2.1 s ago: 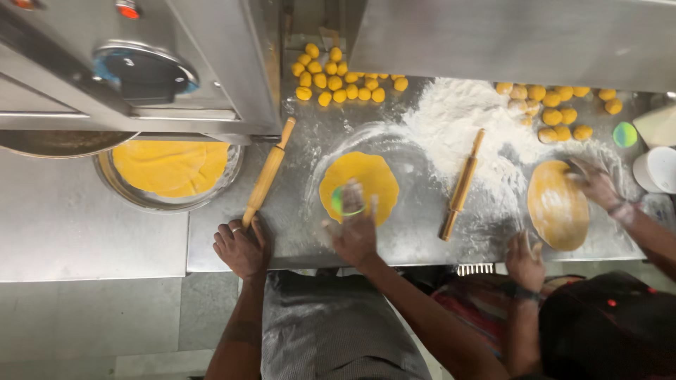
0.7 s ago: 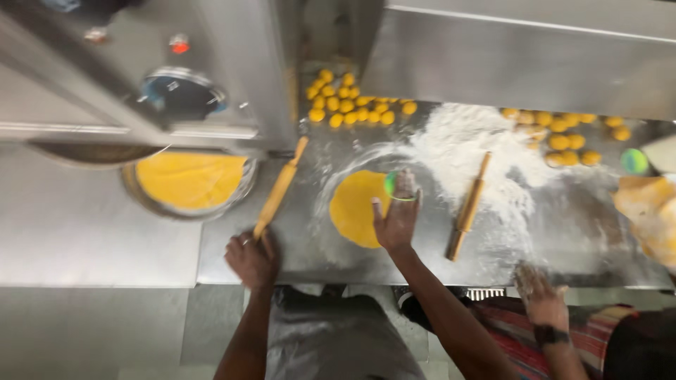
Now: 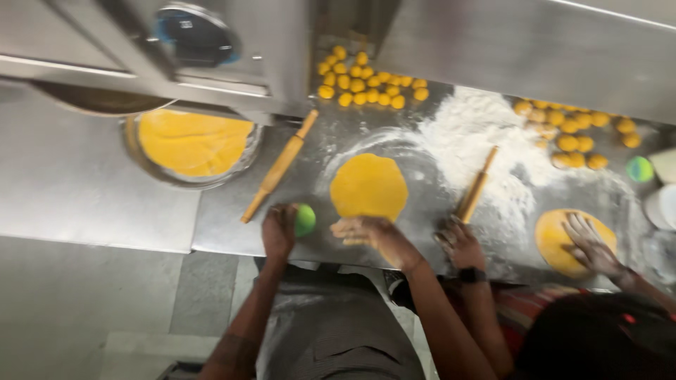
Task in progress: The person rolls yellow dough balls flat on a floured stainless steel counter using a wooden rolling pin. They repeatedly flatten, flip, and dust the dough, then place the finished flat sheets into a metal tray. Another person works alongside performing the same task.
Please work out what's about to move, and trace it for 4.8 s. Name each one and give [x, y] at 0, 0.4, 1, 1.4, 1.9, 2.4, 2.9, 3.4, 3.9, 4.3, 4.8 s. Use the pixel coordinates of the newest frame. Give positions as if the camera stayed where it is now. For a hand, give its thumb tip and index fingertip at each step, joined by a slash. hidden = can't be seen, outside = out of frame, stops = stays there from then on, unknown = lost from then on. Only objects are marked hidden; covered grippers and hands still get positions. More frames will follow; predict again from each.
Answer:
round green plastic dough tool: [301, 220] [306, 163] stops
large flat yellow dough sheet: [369, 189] [369, 189] [364, 191] [364, 187] [286, 221] [244, 238] [212, 245] [233, 245] [249, 249] [263, 247] [267, 246]
left hand: [294, 205]/[293, 208] [289, 197]/[270, 188] [292, 228]/[288, 229] [316, 206]/[319, 203] [276, 208]/[298, 191] [228, 216]/[246, 201] [191, 226]/[211, 221] [213, 234]/[230, 219] [234, 235]/[254, 220] [251, 231]/[270, 216] [262, 235]/[278, 220]
right hand: [360, 224]/[348, 221] [393, 178]/[407, 163] [394, 173]/[399, 170] [392, 174]/[398, 169] [274, 242]/[275, 225] [315, 224]/[313, 217] [329, 223]/[326, 223] [296, 228]/[295, 217] [277, 220]/[280, 205] [287, 217]/[287, 210] [297, 219]/[297, 210]

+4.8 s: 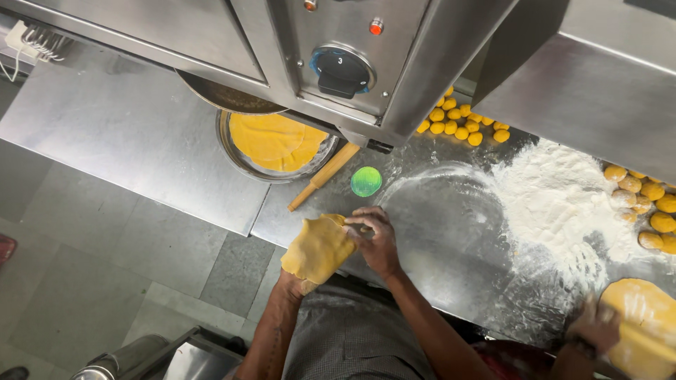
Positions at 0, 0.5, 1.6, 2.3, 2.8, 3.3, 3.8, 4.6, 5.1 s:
small yellow dough piece: [475, 138] [475, 138] [475, 138] [475, 138] [489, 141] [533, 189] [571, 206] [585, 208] [565, 209]
left hand: [312, 236]/[329, 226] [313, 234]/[332, 227] [291, 232]/[319, 223] [332, 201]/[321, 181] [331, 202]/[314, 181] [330, 199]/[313, 177] [333, 202]/[317, 179] [330, 203]/[314, 180] [327, 207]/[311, 183]
right hand: [348, 230]/[349, 221] [357, 220]/[355, 218] [382, 232]/[374, 233] [400, 249]/[392, 248] [468, 151]/[487, 147] [511, 183]/[508, 193] [542, 197]/[556, 200] [542, 205]/[553, 206] [545, 202]/[552, 206]

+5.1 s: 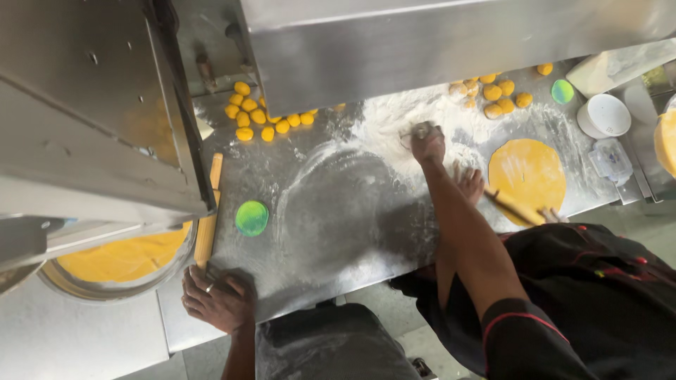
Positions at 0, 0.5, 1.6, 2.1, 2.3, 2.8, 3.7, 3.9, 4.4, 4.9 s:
wooden rolling pin: [208, 224] [208, 224] [208, 224] [208, 224] [208, 224] [208, 224] [208, 224] [208, 224] [216, 231] [289, 248]
small yellow dough piece: [421, 133] [359, 197] [322, 248] [322, 246] [324, 240] [325, 245] [334, 246] [333, 243] [332, 246] [331, 237]
left hand: [225, 275]/[191, 267] [224, 283]/[189, 273] [217, 283]/[182, 277] [216, 282]/[182, 276] [217, 283]/[183, 275] [219, 284]/[184, 278] [226, 285]/[192, 278] [215, 280]/[192, 276] [219, 282]/[211, 282] [249, 295]/[249, 294]
right hand: [412, 128]/[420, 127] [375, 179]/[365, 173] [313, 209]/[328, 183] [302, 209]/[324, 182] [301, 215]/[320, 186] [308, 201]/[322, 177] [307, 275]/[321, 238] [310, 274]/[320, 237] [289, 273]/[303, 237] [354, 216]/[362, 200]

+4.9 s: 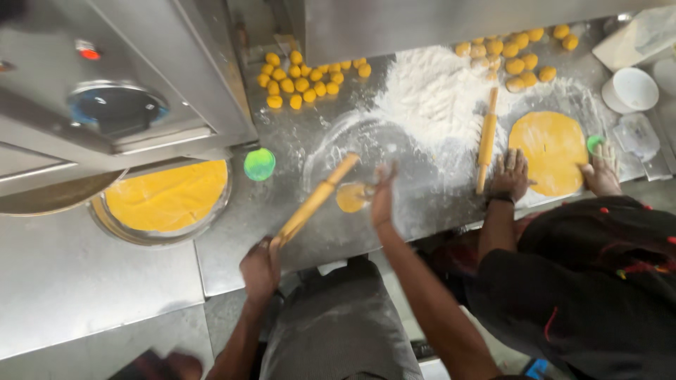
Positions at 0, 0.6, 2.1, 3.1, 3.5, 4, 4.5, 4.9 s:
wooden rolling pin: [315, 201] [355, 183] [352, 235] [349, 233] [355, 239] [348, 204] [363, 161] [360, 157]
small yellow dough piece: [352, 196] [352, 196] [348, 195] [358, 190] [365, 188] [358, 185] stops
left hand: [278, 238]/[277, 238] [306, 184]/[300, 179] [302, 227]/[299, 238] [305, 227]/[302, 235] [308, 231]/[304, 237] [302, 200]/[302, 208] [314, 163]/[309, 161] [313, 156]/[308, 161]
right hand: [376, 178]/[385, 165] [398, 184]/[403, 176] [353, 191]/[357, 185] [365, 187]/[374, 175] [342, 218]/[346, 185] [391, 186]/[392, 180] [411, 165]/[413, 160] [410, 159]/[416, 153]

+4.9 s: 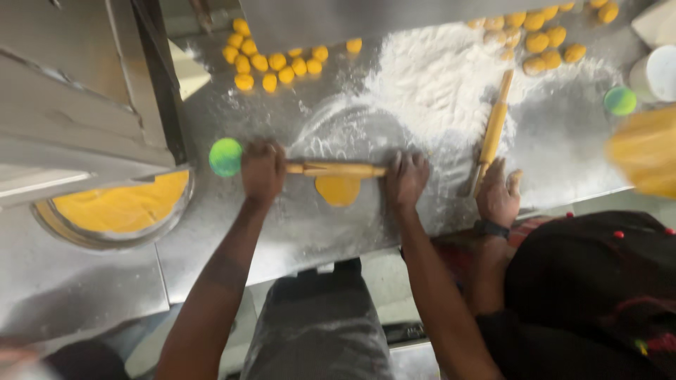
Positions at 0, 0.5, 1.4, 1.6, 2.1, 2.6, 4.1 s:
wooden rolling pin: [336, 169] [273, 168] [282, 170] [283, 169] [284, 170] [286, 171] [342, 208]
small yellow dough piece: [338, 188] [330, 196] [452, 90] [426, 109] [426, 116] [371, 160] [341, 196]
left hand: [281, 166]/[277, 170] [245, 211]/[250, 221] [246, 206]/[250, 216] [246, 206]/[249, 215] [245, 204]/[249, 216] [248, 208]/[253, 218] [294, 193]/[286, 193]
right hand: [395, 171]/[402, 163] [337, 197]/[347, 177] [454, 87]/[450, 84] [433, 108]/[431, 104] [431, 107]/[441, 101] [379, 153]/[384, 147] [393, 192]/[398, 181]

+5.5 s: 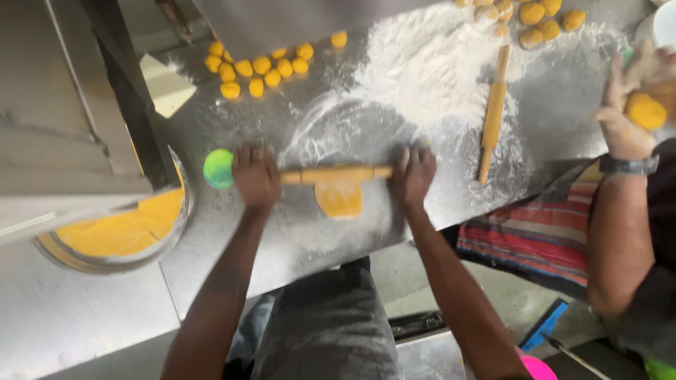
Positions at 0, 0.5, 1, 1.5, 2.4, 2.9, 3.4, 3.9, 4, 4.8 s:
wooden rolling pin: [336, 174] [307, 199] [288, 192] [331, 199] [337, 223] [334, 221] [327, 195] [307, 218] [284, 204] [278, 205]
small yellow dough piece: [339, 196] [339, 196] [324, 207] [323, 203] [323, 203] [323, 203] [323, 203] [323, 203] [318, 228] [333, 219]
left hand: [272, 174]/[268, 170] [239, 228]/[249, 231] [236, 233]/[249, 243] [274, 212]/[272, 211] [270, 206]/[264, 198] [266, 203]/[261, 197] [263, 191]/[258, 183] [237, 247]/[250, 249] [225, 250]/[243, 254] [227, 249]/[244, 256]
right hand: [398, 173]/[403, 162] [350, 206]/[369, 181] [331, 224]/[314, 200] [390, 179]/[394, 177] [396, 185]/[400, 175] [395, 188]/[399, 179] [389, 182]/[395, 178] [348, 223]/[358, 208] [312, 229]/[318, 210] [310, 240]/[328, 202]

